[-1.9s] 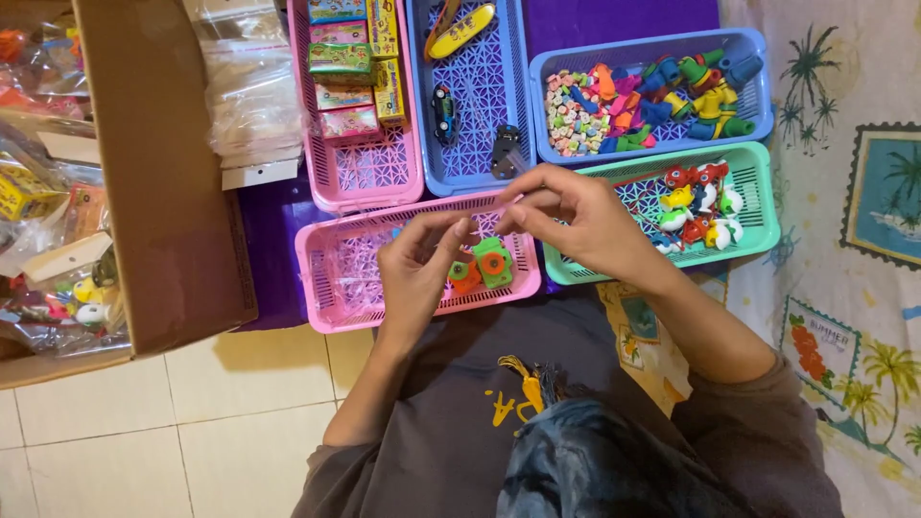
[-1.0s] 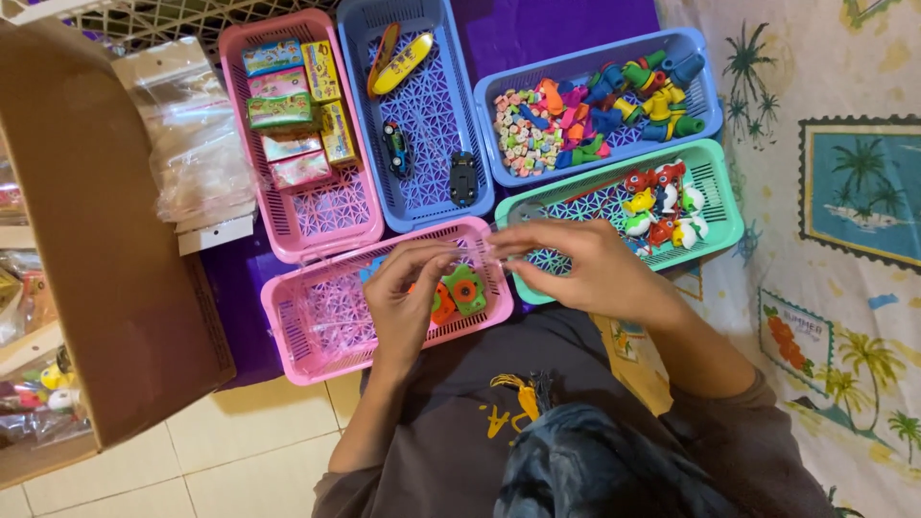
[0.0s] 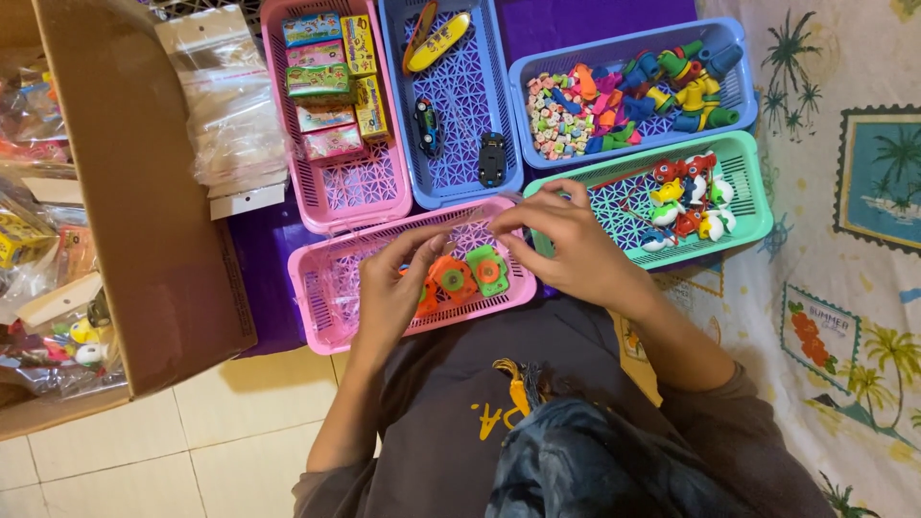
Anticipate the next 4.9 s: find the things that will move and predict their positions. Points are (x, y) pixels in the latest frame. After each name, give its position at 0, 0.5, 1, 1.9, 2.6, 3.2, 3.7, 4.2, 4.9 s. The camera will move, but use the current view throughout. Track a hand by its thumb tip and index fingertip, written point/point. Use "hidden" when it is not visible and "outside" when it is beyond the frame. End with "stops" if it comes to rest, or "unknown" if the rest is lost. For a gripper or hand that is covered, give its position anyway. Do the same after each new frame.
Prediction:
small clear plastic bag: (469, 233) (478, 221) (490, 208) (520, 223) (516, 227) (514, 228) (512, 221) (520, 219) (523, 214)
small green toy figure: hidden hidden hidden hidden hidden (564, 164) (551, 180) (562, 194) (536, 207)
left hand: (442, 238)/(451, 225) (465, 233)/(456, 206) (479, 211)/(482, 196) (498, 204)/(506, 195) (500, 211)/(508, 200) (506, 211)/(511, 193) (505, 221)/(511, 202) (505, 224)/(507, 203) (499, 212)/(511, 199)
right hand: (505, 239)/(491, 226) (504, 221)/(494, 221) (511, 213)/(500, 202) (642, 120)/(636, 113) (632, 112)/(631, 120) (580, 162)/(557, 156) (543, 193)/(536, 173) (549, 200)/(541, 199) (552, 205)/(533, 195)

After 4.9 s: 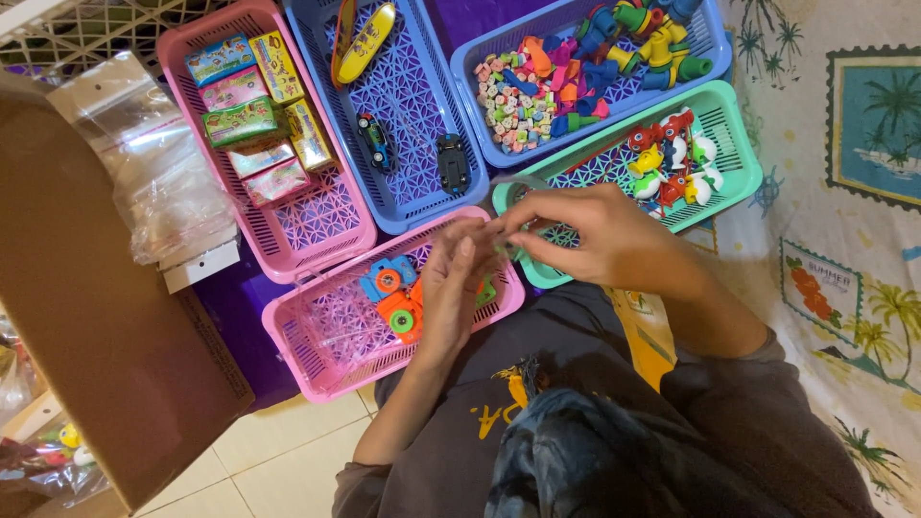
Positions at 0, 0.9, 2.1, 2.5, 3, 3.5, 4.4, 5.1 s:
small green toy figure: (502, 246) (480, 242) (483, 237) (495, 245) (503, 252) (495, 267) (476, 264) (471, 262)
small blue toy figure: hidden (565, 122) (576, 101) (546, 174) (512, 222) (489, 255) (478, 248) (475, 245)
left hand: (467, 241)/(479, 219) (444, 238)/(450, 239) (451, 230)/(461, 231) (461, 235)/(466, 236) (463, 239)/(467, 230) (460, 241)/(473, 229) (456, 233)/(470, 224) (455, 229)/(469, 220)
right hand: (519, 240)/(497, 234) (602, 95)/(597, 96) (615, 70)/(581, 86) (603, 140)/(558, 167) (526, 234)/(498, 233) (529, 261)/(510, 276) (565, 56)/(568, 36) (597, 62)/(610, 67)

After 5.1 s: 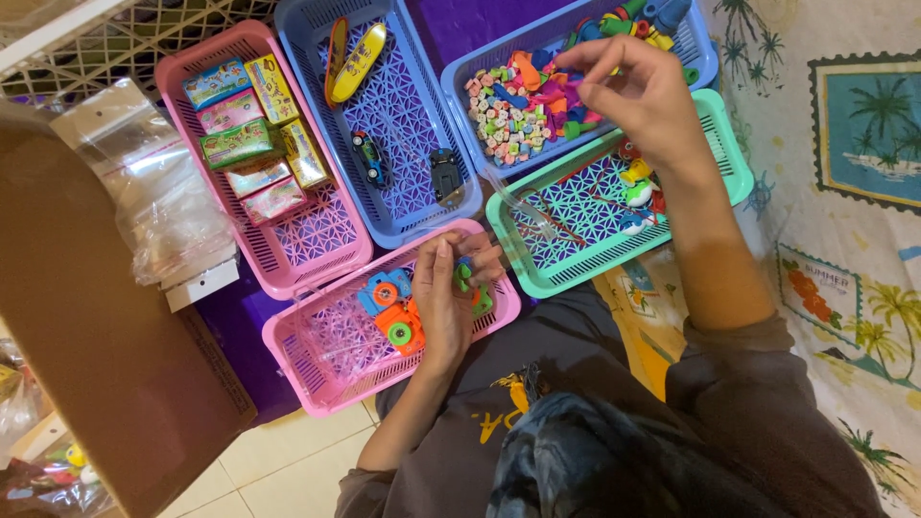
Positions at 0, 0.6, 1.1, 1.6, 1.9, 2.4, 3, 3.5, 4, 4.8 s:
small clear plastic bag: (481, 252) (478, 259) (471, 272) (468, 254) (469, 252) (473, 252) (477, 255) (479, 257) (475, 262) (477, 266)
small purple toy figure: (574, 89) (503, 225) (472, 275) (461, 263) (461, 261) (466, 258) (470, 261) (475, 266) (478, 270) (486, 276)
small pink toy figure: hidden hidden hidden hidden (543, 101) (552, 94) (520, 189) (491, 221) (479, 250) (474, 266)
left hand: (445, 249)/(458, 239) (427, 255)/(444, 246) (426, 256)/(444, 242) (428, 261)/(444, 246) (428, 259)/(442, 248) (433, 254)/(449, 241) (424, 252)/(443, 242) (429, 254)/(447, 242) stops
right hand: (576, 86)/(589, 91) (511, 225)/(498, 222) (485, 283)/(487, 287) (592, 124)/(582, 126) (557, 124)/(552, 111) (560, 113)/(548, 102) (535, 187)/(523, 178) (515, 229)/(493, 221) (506, 272)/(480, 261) (502, 278)/(474, 276)

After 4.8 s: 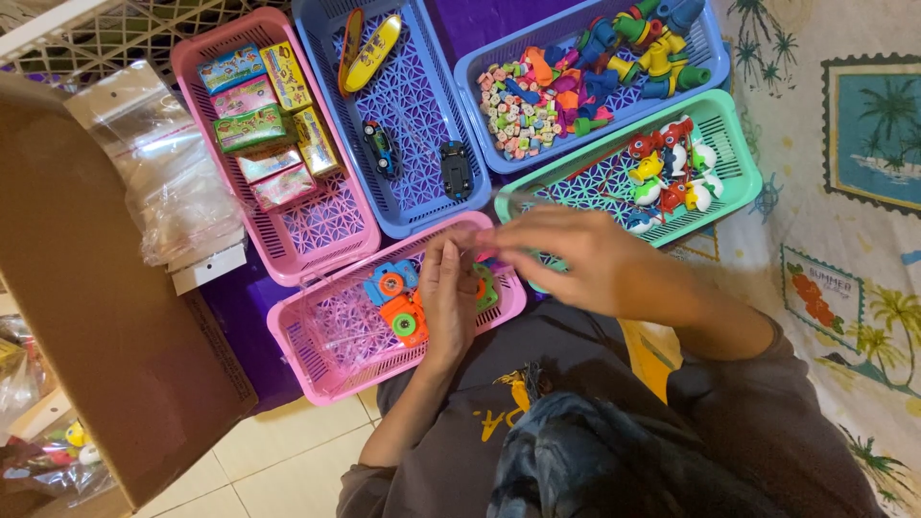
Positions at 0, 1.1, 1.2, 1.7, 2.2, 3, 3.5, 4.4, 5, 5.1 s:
small clear plastic bag: (485, 250) (484, 240) (486, 239) (484, 240) (485, 240) (480, 254) (479, 248) (484, 242) (490, 231) (488, 232)
small pink toy figure: (484, 248) (472, 242) (473, 241) (472, 243) (472, 241) (470, 255) (466, 257) (466, 250) (474, 238) (471, 239)
small orange toy figure: (537, 65) (537, 65) (542, 62) (564, 92) (549, 113) (474, 243) (473, 237) (481, 226) (491, 212) (489, 215)
left hand: (442, 244)/(461, 236) (439, 239)/(454, 237) (441, 240)/(456, 236) (440, 239)/(455, 235) (441, 239)/(456, 235) (433, 239)/(451, 233) (418, 243)/(439, 241) (432, 233)/(452, 234) (435, 231)/(457, 224) (433, 232)/(454, 226)
right hand: (511, 259)/(483, 257) (549, 104)/(539, 82) (555, 99)/(541, 82) (576, 82)/(562, 76) (556, 113)/(557, 109) (493, 259)/(477, 258) (501, 237)/(485, 234) (599, 95)/(589, 98) (581, 106)/(581, 102) (584, 98)/(582, 100)

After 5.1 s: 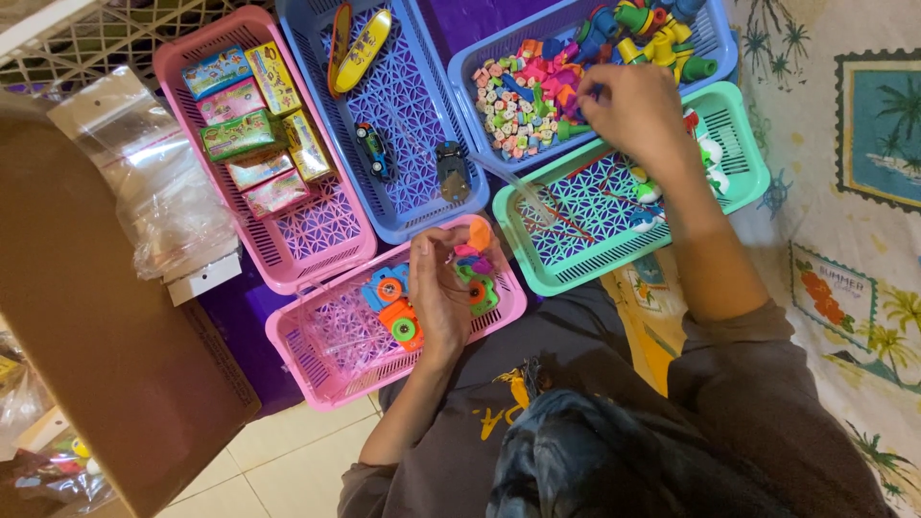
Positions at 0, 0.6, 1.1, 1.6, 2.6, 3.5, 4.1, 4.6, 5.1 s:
right hand: (581, 97)/(578, 99) (611, 73)/(605, 75) (560, 121)/(549, 80) (588, 101)/(562, 95) (581, 67)/(584, 65) (580, 64)/(564, 69) (524, 85)/(536, 87) (557, 57)/(553, 48) (555, 66)/(560, 71)

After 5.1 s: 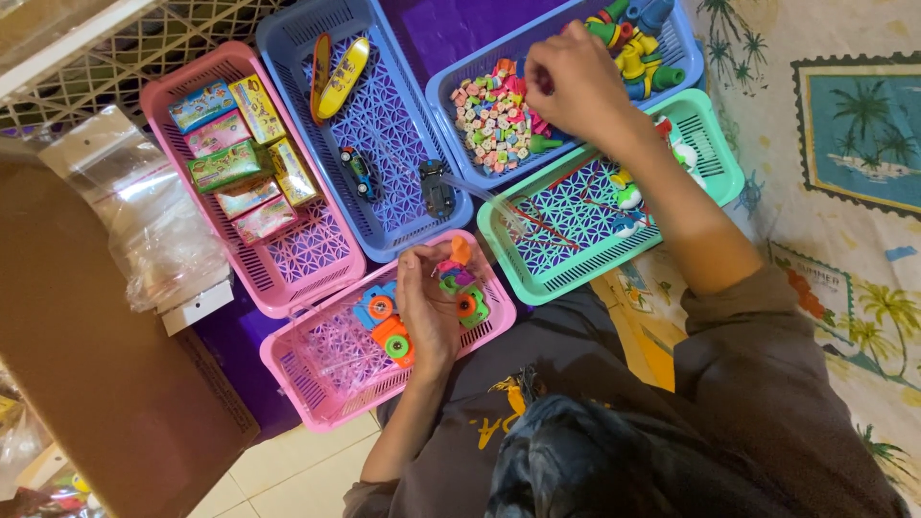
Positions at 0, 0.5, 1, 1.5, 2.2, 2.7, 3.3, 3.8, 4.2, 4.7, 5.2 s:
small clear plastic bag: (465, 259) (466, 260) (479, 264) (479, 263) (475, 269) (477, 241) (493, 213) (482, 249) (488, 240) (485, 232) (483, 232)
small green toy figure: (449, 283) (451, 286) (462, 291) (471, 288) (465, 287) (464, 273) (479, 246) hidden hidden hidden hidden
small purple toy figure: (465, 276) (465, 278) (479, 282) (485, 276) (479, 283) (477, 263) (488, 238) (483, 254) (479, 266) stops
small pink toy figure: (448, 266) (448, 268) (463, 271) (469, 267) (463, 273) (460, 256) (474, 232) hidden hidden hidden hidden
small orange toy figure: (460, 250) (462, 252) (479, 255) (480, 242) (469, 258) (468, 243) (486, 217) (471, 254) (470, 249) stops
small red toy figure: hidden (531, 91) (506, 188) (481, 258) (481, 272) (480, 253) (498, 226) (482, 259) (484, 255) stops
left hand: (413, 260)/(432, 253) (413, 262)/(433, 256) (418, 263)/(440, 259) (431, 268)/(445, 254) (431, 270)/(448, 256) (429, 266)/(449, 243) (437, 269)/(453, 229) (461, 259)/(466, 239) (457, 253)/(465, 235) stops
right hand: (530, 83)/(536, 87) (540, 93)/(528, 94) (513, 187)/(495, 199) (501, 279)/(479, 269) (496, 290)/(473, 281) (481, 244)/(477, 252) (508, 215)/(508, 222) (510, 276)/(475, 248) (567, 137)/(546, 130) (561, 106)/(540, 92) (536, 111)/(512, 110)

